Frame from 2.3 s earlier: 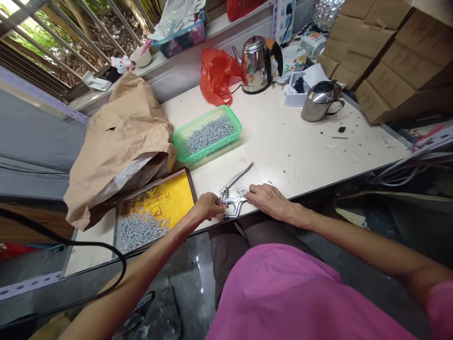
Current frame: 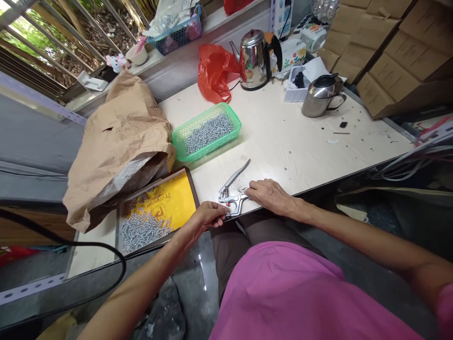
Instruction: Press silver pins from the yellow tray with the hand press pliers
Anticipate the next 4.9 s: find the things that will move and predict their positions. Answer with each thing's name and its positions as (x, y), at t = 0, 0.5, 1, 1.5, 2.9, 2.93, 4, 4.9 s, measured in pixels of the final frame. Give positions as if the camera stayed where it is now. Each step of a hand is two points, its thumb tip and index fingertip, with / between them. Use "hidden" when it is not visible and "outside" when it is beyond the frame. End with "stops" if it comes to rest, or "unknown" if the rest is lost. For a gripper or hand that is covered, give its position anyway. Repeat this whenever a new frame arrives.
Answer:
silver hand press pliers: (235, 196) (235, 196) (235, 196) (246, 190) (226, 202) (226, 201) (228, 194) (236, 188)
left hand: (236, 210)/(227, 215) (235, 209)/(227, 215) (229, 204)/(226, 207) (246, 199)/(244, 182) (267, 214)/(261, 198) (268, 215)/(261, 198) (155, 203)/(159, 204) (232, 197)/(228, 203)
right hand: (251, 197)/(251, 197) (251, 198)/(239, 173) (251, 196)/(243, 183) (256, 195)/(252, 182) (227, 208)/(228, 208) (227, 212)/(229, 211) (217, 169)/(215, 165) (251, 185)/(252, 189)

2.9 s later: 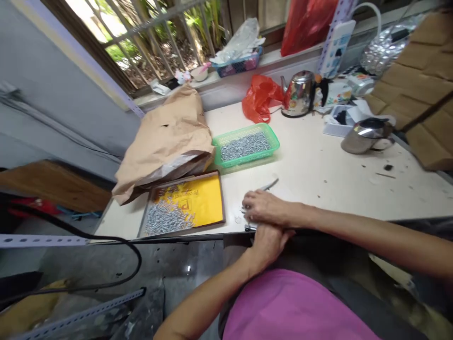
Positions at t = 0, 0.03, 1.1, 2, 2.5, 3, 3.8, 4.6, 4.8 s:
silver hand press pliers: (253, 210) (253, 209) (257, 202) (265, 199) (266, 199) (266, 200) (276, 198) (279, 197) (263, 201)
left hand: (294, 233)/(289, 216) (294, 234)/(288, 216) (185, 194)/(187, 196) (261, 206)/(255, 211) (261, 211)/(255, 215) (263, 213)/(256, 217) (276, 205)/(273, 186) (279, 203)/(277, 192) (291, 217)/(292, 203)
right hand: (253, 216)/(253, 216) (252, 220)/(253, 219) (252, 176)/(249, 173) (280, 201)/(280, 205) (281, 203)/(280, 203) (281, 207)/(273, 181) (283, 206)/(278, 189) (283, 200)/(280, 190) (283, 185)/(281, 183)

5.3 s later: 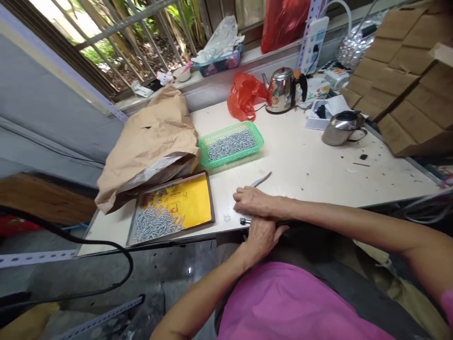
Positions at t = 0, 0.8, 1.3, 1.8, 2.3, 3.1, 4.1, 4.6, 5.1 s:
silver hand press pliers: (249, 205) (248, 210) (248, 210) (252, 203) (252, 202) (251, 204) (265, 201) (263, 200) (261, 197)
left hand: (288, 230)/(283, 213) (167, 193)/(168, 194) (171, 200)/(174, 200) (244, 210)/(239, 213) (248, 213)/(242, 217) (249, 216)/(242, 221) (264, 211)/(265, 192) (265, 204)/(261, 197) (267, 204)/(263, 192)
right hand: (242, 207)/(244, 209) (227, 141)/(225, 137) (245, 184)/(242, 182) (274, 208)/(270, 209) (274, 207)/(272, 211) (266, 203)/(260, 183) (273, 208)/(268, 195) (270, 198)/(271, 198) (268, 197)/(264, 187)

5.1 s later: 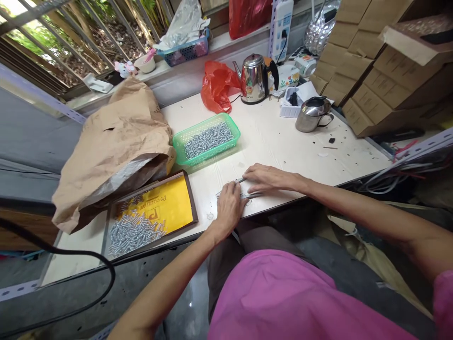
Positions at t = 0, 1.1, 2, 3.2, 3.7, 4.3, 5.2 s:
silver hand press pliers: (242, 192) (226, 205) (231, 200) (232, 197) stops
right hand: (249, 190)/(244, 181) (198, 211)/(199, 213) (227, 172)/(223, 169) (246, 196)/(245, 196) (248, 197)/(247, 197) (248, 197)/(247, 198) (241, 177)/(238, 177)

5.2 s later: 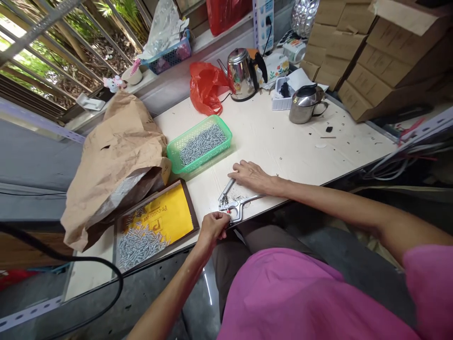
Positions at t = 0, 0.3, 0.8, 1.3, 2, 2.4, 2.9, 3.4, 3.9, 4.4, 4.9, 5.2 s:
silver hand press pliers: (234, 201) (233, 201) (236, 202) (236, 201) (232, 202) (234, 202) (235, 201) (235, 201) (244, 198) (248, 193) (246, 192) (229, 200)
left hand: (231, 218)/(227, 224) (231, 217)/(227, 224) (232, 217)/(231, 220) (232, 217)/(228, 222) (230, 217)/(230, 222) (233, 216)/(230, 224) (234, 215)/(230, 223) (234, 214)/(229, 223) (244, 208)/(241, 188) (253, 200)/(250, 187) (252, 192)/(249, 190) (256, 202)/(253, 188)
right hand: (238, 180)/(235, 180) (230, 175)/(233, 175) (238, 173)/(240, 174) (248, 202)/(249, 203) (248, 203)/(246, 204) (249, 201)/(248, 204) (248, 206)/(234, 177) (248, 202)/(236, 183) (251, 203)/(239, 184) (256, 197)/(253, 190) (251, 191)/(253, 189) (251, 184)/(247, 177)

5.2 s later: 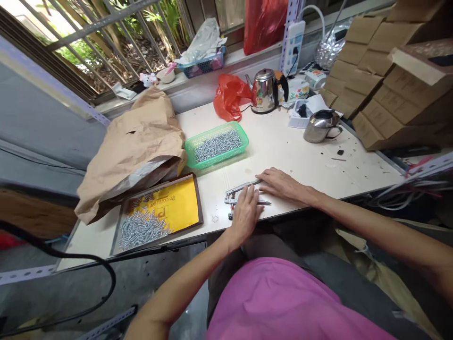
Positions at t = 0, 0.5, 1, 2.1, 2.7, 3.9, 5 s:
silver hand press pliers: (237, 198) (232, 207) (233, 210) (238, 202) stops
small silver pin: hidden hidden hidden (209, 207) (232, 212) (234, 214) (236, 215)
left hand: (262, 206)/(261, 192) (272, 229)/(270, 217) (148, 216)/(152, 217) (208, 207)/(208, 209) (235, 209)/(232, 215) (233, 215)/(228, 220) (236, 215)/(233, 220)
right hand: (260, 187)/(256, 181) (231, 210)/(234, 212) (213, 185)/(213, 188) (251, 206)/(247, 202) (254, 205)/(250, 203) (256, 203)/(252, 206) (257, 203)/(252, 205)

